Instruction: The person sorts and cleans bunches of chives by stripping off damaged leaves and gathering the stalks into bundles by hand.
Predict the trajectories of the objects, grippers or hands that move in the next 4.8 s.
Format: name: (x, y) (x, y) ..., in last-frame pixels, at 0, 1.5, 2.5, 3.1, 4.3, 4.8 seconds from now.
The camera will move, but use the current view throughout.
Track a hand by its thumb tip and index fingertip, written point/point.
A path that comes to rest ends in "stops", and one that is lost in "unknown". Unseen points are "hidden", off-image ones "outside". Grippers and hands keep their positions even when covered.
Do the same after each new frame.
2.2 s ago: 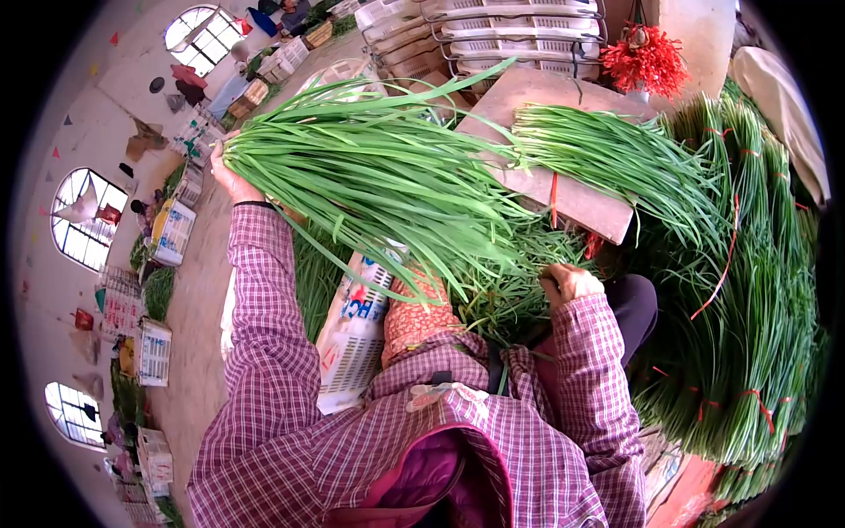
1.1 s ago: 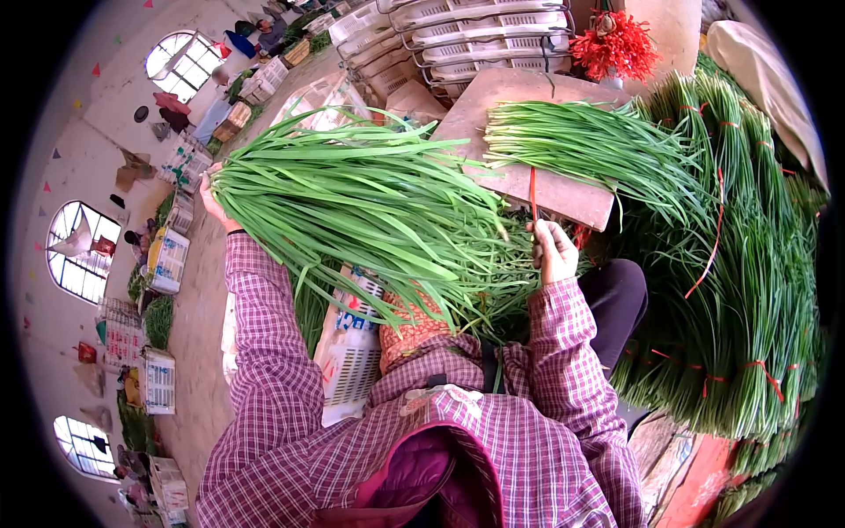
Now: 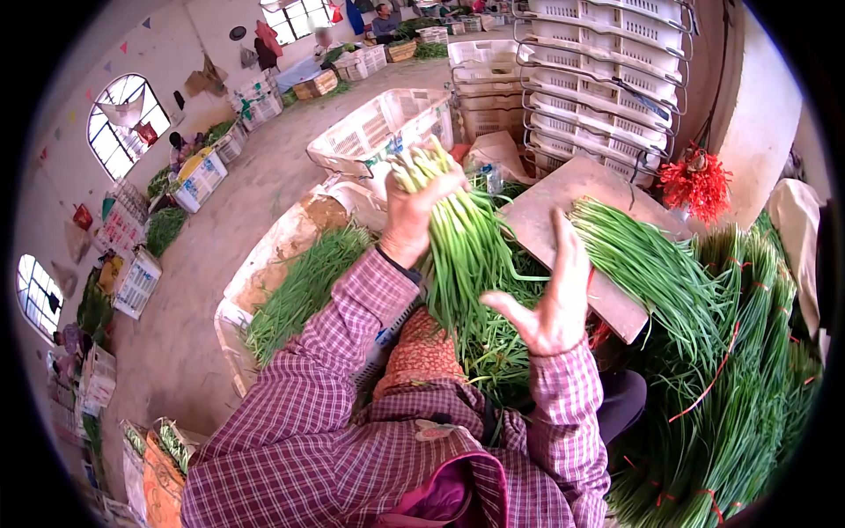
bunch of green chives with pale stems: (459, 248) (475, 327) (495, 331) (498, 333) (496, 348) (500, 351)
left hand: (450, 176)/(447, 161) (474, 251)/(500, 244) (514, 267)/(523, 247) (516, 275)/(527, 249) (524, 307)/(535, 285) (521, 308)/(532, 289)
right hand: (487, 294)/(565, 215) (520, 299)/(522, 286) (512, 257)/(522, 256) (524, 291)/(531, 280) (547, 252)/(547, 239) (522, 282)/(536, 245)

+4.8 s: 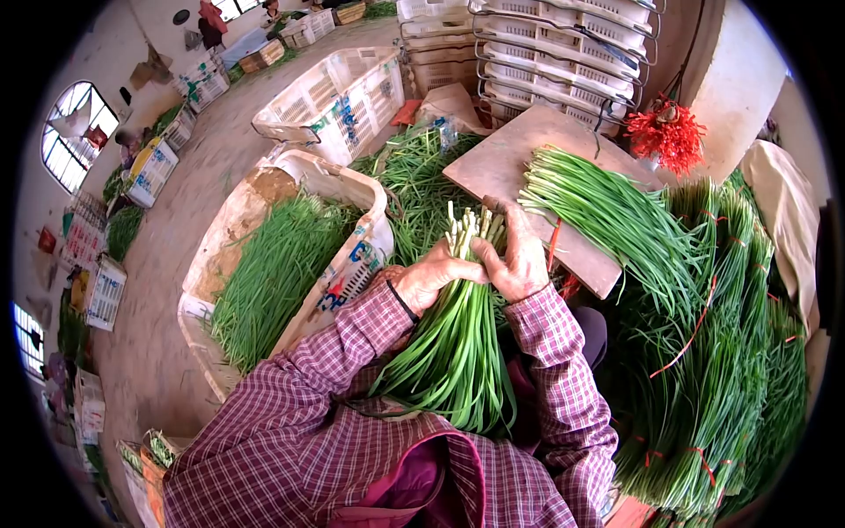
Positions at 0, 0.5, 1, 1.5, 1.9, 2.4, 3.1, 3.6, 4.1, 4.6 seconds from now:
bunch of green chives with pale stems: (462, 321) (463, 330) (463, 326) (464, 333) (449, 328) (450, 231) (520, 303) (454, 339) (452, 344) (432, 354)
left hand: (482, 272)/(493, 250) (490, 286)/(497, 259) (482, 285)/(494, 262) (494, 290)/(501, 268) (469, 280)/(483, 255) (461, 176)/(456, 156) (496, 236)/(509, 223) (438, 277)/(463, 263) (427, 297)/(442, 296) (393, 280)/(398, 270)
right hand: (481, 242)/(494, 200) (491, 208)/(493, 197) (465, 251)/(486, 206) (519, 201)/(526, 204) (523, 232)/(531, 224) (415, 267)/(492, 173) (517, 362)/(561, 266) (464, 357)/(453, 332) (456, 351)/(457, 330) (437, 373)/(438, 342)

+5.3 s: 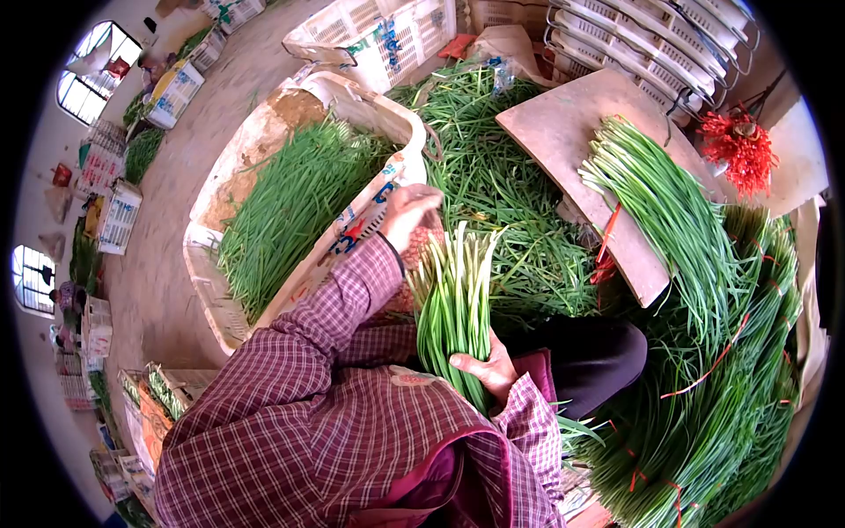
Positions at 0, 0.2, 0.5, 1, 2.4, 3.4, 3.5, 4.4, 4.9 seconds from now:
bunch of green chives with pale stems: (456, 330) (455, 328) (457, 330) (459, 331) (472, 327) (475, 328) (474, 329) (471, 329) (466, 329)
left hand: (445, 205)/(448, 204) (469, 238)/(481, 216) (468, 232)/(470, 231) (476, 234)/(478, 231) (412, 263)/(431, 254) (453, 274)/(454, 242) (455, 275)/(458, 244) (445, 267)/(452, 246) (421, 229)/(424, 230)
right hand: (451, 359)/(462, 317) (452, 358)/(463, 315) (453, 356)/(466, 314) (454, 356)/(467, 315) (474, 357)/(475, 323) stops

